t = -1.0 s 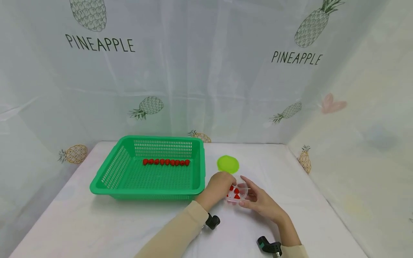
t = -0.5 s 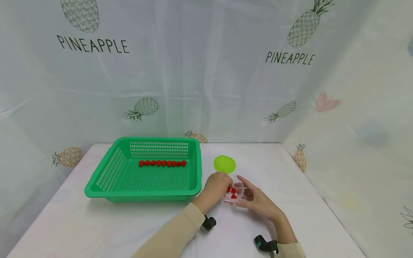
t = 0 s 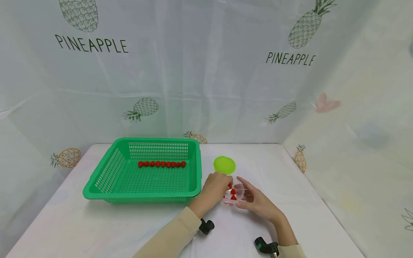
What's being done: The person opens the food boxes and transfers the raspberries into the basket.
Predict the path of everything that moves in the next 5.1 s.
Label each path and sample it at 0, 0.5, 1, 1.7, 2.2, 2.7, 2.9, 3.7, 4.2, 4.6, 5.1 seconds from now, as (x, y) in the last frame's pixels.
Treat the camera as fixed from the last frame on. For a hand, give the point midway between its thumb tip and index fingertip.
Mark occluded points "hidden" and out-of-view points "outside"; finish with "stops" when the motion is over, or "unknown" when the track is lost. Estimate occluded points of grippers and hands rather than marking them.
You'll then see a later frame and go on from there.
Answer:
red raspberry: (230, 186) (227, 172) (193, 148) (183, 154) (183, 164) (184, 171) stops
left hand: (231, 190) (230, 175) (194, 152) (183, 159) (182, 168) (182, 173) (182, 174) (195, 162) (224, 177) (234, 184) (234, 193)

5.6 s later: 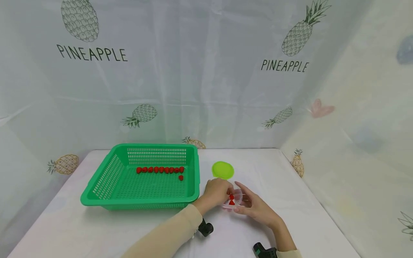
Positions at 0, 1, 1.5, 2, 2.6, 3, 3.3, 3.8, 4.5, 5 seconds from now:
red raspberry: (232, 197) (232, 195) (231, 185) (201, 160) (182, 155) (176, 158) (176, 163) (176, 172) (176, 177) (175, 176)
left hand: (233, 198) (233, 196) (233, 186) (202, 163) (182, 156) (176, 159) (176, 165) (175, 174) stops

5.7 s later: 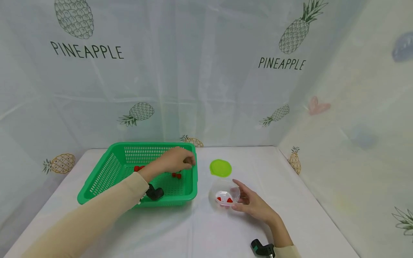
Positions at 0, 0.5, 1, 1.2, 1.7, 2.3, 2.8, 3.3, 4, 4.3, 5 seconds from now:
red raspberry: (230, 201) (230, 201) (230, 201) (230, 201) (230, 201) (230, 199) (230, 197) (220, 180) (176, 160) (171, 163) (168, 172)
left hand: (193, 169) (215, 182) (228, 194) (229, 198) (231, 201) (233, 201) (233, 199) (222, 183) (176, 163) (170, 167) (168, 174)

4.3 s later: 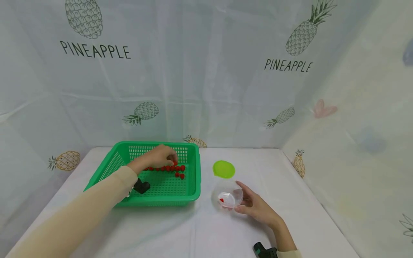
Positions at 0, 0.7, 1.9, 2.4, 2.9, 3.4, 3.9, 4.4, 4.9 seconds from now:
red raspberry: (175, 163) (171, 172) (173, 175) stops
left hand: (174, 166) (171, 174) (176, 169) (196, 167) (220, 186) (226, 195) (226, 197) (225, 199) (224, 202)

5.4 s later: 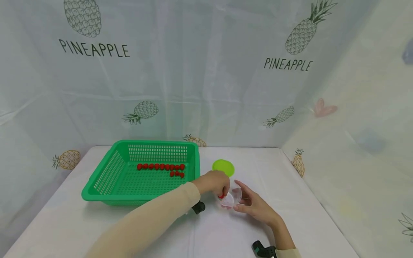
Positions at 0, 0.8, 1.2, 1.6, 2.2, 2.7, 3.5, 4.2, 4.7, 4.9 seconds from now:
red raspberry: (221, 196) (185, 157) (174, 154) (170, 159) (166, 170) (166, 173) stops
left hand: (223, 199) (186, 159) (174, 157) (170, 159) (166, 169) (166, 173) (164, 171) (188, 164) (218, 179) (226, 187)

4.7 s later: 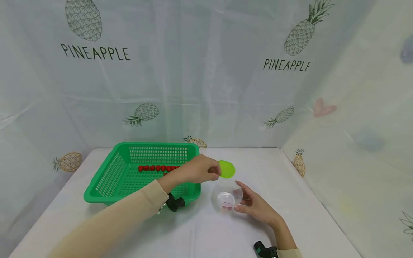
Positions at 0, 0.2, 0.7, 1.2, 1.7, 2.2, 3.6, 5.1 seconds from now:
red raspberry: (226, 208) (226, 208) (226, 208) (226, 208) (226, 208) (227, 206) (202, 166) (159, 175)
left hand: (219, 180) (227, 187) (228, 198) (229, 202) (229, 204) (228, 204) (203, 168) (158, 175)

